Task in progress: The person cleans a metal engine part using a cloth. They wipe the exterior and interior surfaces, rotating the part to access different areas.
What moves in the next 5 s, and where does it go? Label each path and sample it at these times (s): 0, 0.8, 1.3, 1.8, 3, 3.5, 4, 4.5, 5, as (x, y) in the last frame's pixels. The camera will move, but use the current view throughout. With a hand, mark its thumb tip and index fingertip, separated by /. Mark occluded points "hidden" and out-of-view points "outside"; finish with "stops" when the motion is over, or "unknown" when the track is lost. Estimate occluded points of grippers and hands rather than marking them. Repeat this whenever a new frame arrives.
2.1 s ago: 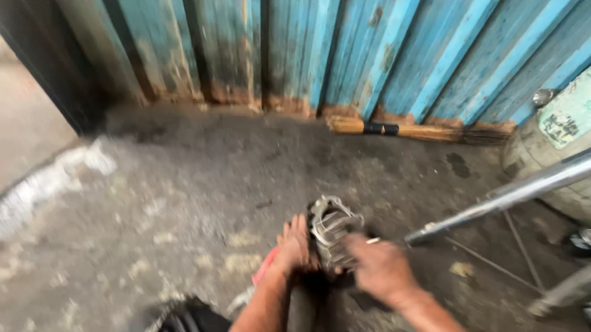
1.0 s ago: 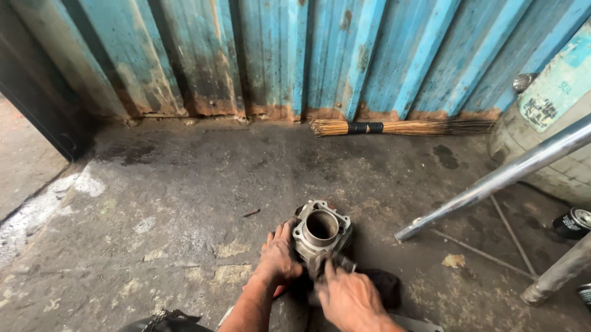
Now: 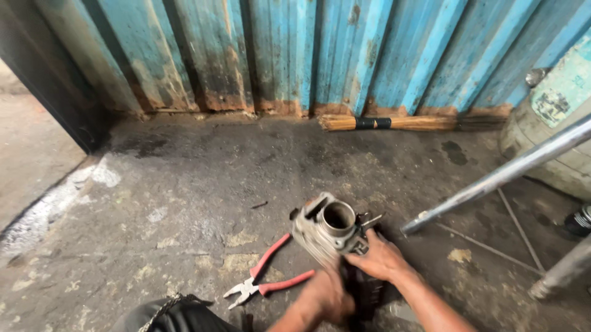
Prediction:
thin metal scraper blade: hidden hidden (391, 240) (372, 236) hidden hidden (363, 247) hidden hidden
left hand: (348, 296)/(334, 252) (320, 258)/(328, 196) (349, 236)/(329, 195) (336, 215)/(329, 193) (335, 204)/(313, 198) (335, 197)/(310, 193) (335, 199)/(316, 195) stops
right hand: (351, 260)/(371, 231) (328, 306)/(336, 298) (396, 240)/(389, 235) (365, 236)/(365, 233) (350, 244)/(354, 247) (348, 246)/(350, 244) (355, 245)/(358, 244) (364, 248)/(364, 248) (353, 240)/(355, 240)

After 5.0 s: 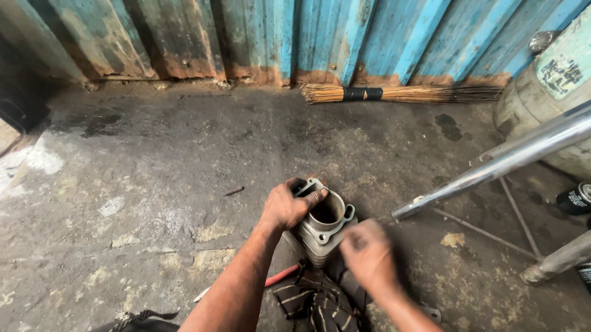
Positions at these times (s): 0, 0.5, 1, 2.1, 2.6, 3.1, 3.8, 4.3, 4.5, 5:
right hand: (345, 235)/(347, 235) (333, 252)/(335, 251) (336, 253)/(338, 253) (345, 234)/(349, 236) (355, 225)/(359, 226) (350, 229)/(354, 226) (356, 222)/(357, 223) (359, 219)/(359, 222) (355, 229)/(356, 227) (348, 236)/(350, 235)

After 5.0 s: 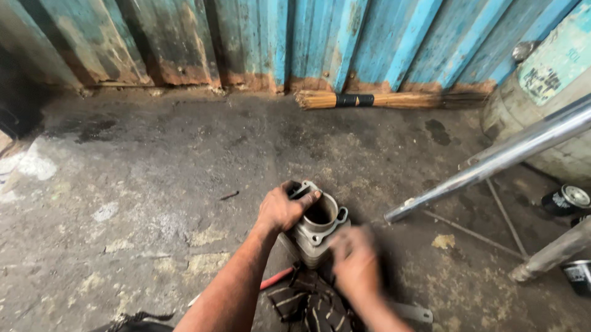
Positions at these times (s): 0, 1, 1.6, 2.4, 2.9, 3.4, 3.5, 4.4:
thin metal scraper blade: hidden hidden (353, 233) hidden hidden (331, 251) (338, 242) hidden
right hand: (341, 238)/(342, 236) (343, 238)/(342, 239) (349, 233)/(349, 232) (347, 228)/(348, 233) (337, 238)/(337, 240) (325, 251)/(325, 246) (330, 241)/(335, 236) (352, 228)/(350, 231)

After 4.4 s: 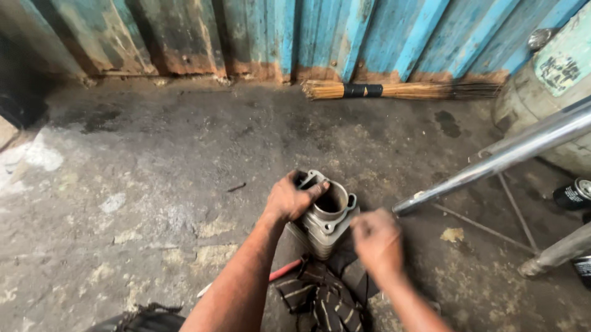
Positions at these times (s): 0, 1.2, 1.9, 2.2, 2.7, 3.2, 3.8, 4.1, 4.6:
dark striped cloth: (320, 295) (320, 295) (320, 295) (320, 295) (320, 295) (320, 295) (372, 275) (366, 270) (330, 295)
thin metal scraper blade: hidden (382, 221) (363, 223) (363, 225) hidden hidden hidden (367, 239) (367, 239)
left hand: (325, 187)/(301, 179) (353, 222)/(316, 180) (344, 223)/(318, 187) (343, 225)/(320, 189) (344, 224)/(322, 184) (343, 224)/(321, 188) (346, 211)/(327, 182) (350, 220)/(331, 182) (343, 225)/(324, 187)
right hand: (358, 220)/(355, 223) (379, 217)/(374, 212) (358, 214)/(359, 216) (358, 217)/(358, 220) (358, 219)/(359, 220) (348, 239)/(353, 230) (414, 221)/(407, 223) (356, 226)/(368, 209) (377, 260)/(370, 257)

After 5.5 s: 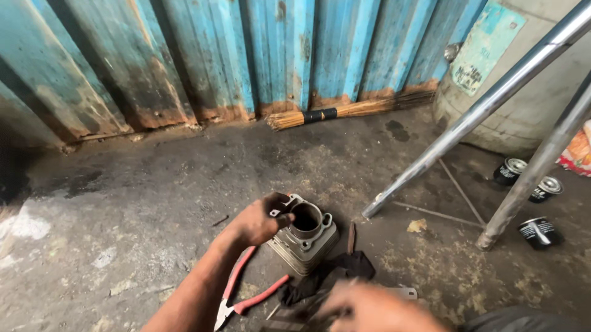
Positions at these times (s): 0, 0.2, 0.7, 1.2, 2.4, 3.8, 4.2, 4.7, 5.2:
metal engine cylinder block: (304, 233) (311, 229) (311, 229) (320, 233) (318, 235) (320, 236) stops
dark striped cloth: (314, 304) (338, 292) stops
thin metal scraper blade: (352, 238) (352, 238) (372, 216) (365, 213) hidden (361, 221) (358, 215) (360, 221) (361, 226)
left hand: (291, 221)/(285, 201) (277, 229)/(269, 200) (317, 224)/(307, 183) (327, 253)/(311, 199) (323, 251)/(314, 194) (323, 250)/(317, 198) (327, 250)/(315, 200) (328, 255)/(316, 202) (331, 257)/(326, 207)
right hand: (348, 291)/(344, 263) (393, 284)/(383, 272) (354, 233)/(361, 224) (338, 225)/(340, 221) (340, 229)/(344, 220) (346, 233)/(349, 230) (345, 222)/(347, 216) (344, 219)/(344, 217) (347, 239)/(353, 229)

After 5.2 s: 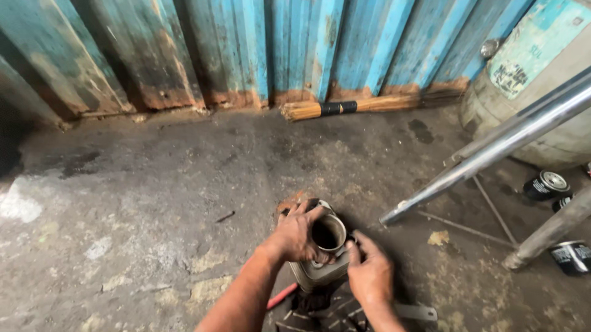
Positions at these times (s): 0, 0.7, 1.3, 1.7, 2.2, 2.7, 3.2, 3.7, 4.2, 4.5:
metal engine cylinder block: (322, 244) (323, 248) (321, 250) (316, 236) stops
thin metal scraper blade: (355, 243) (354, 242) (353, 240) (350, 232) hidden hidden hidden hidden hidden (354, 246)
left hand: (329, 266)/(328, 212) (324, 273)/(325, 215) (323, 267)/(331, 217) (319, 257)/(310, 201) (315, 250)/(307, 196) (316, 251)/(310, 197) stops
right hand: (351, 246)/(358, 235) (345, 230)/(346, 223) (349, 240)/(349, 235) (343, 230)/(345, 226) (341, 249)/(339, 251) (346, 236)/(343, 236) (347, 229)/(348, 232) (337, 258)/(337, 253) (349, 238)/(351, 244) (351, 243)/(354, 239)

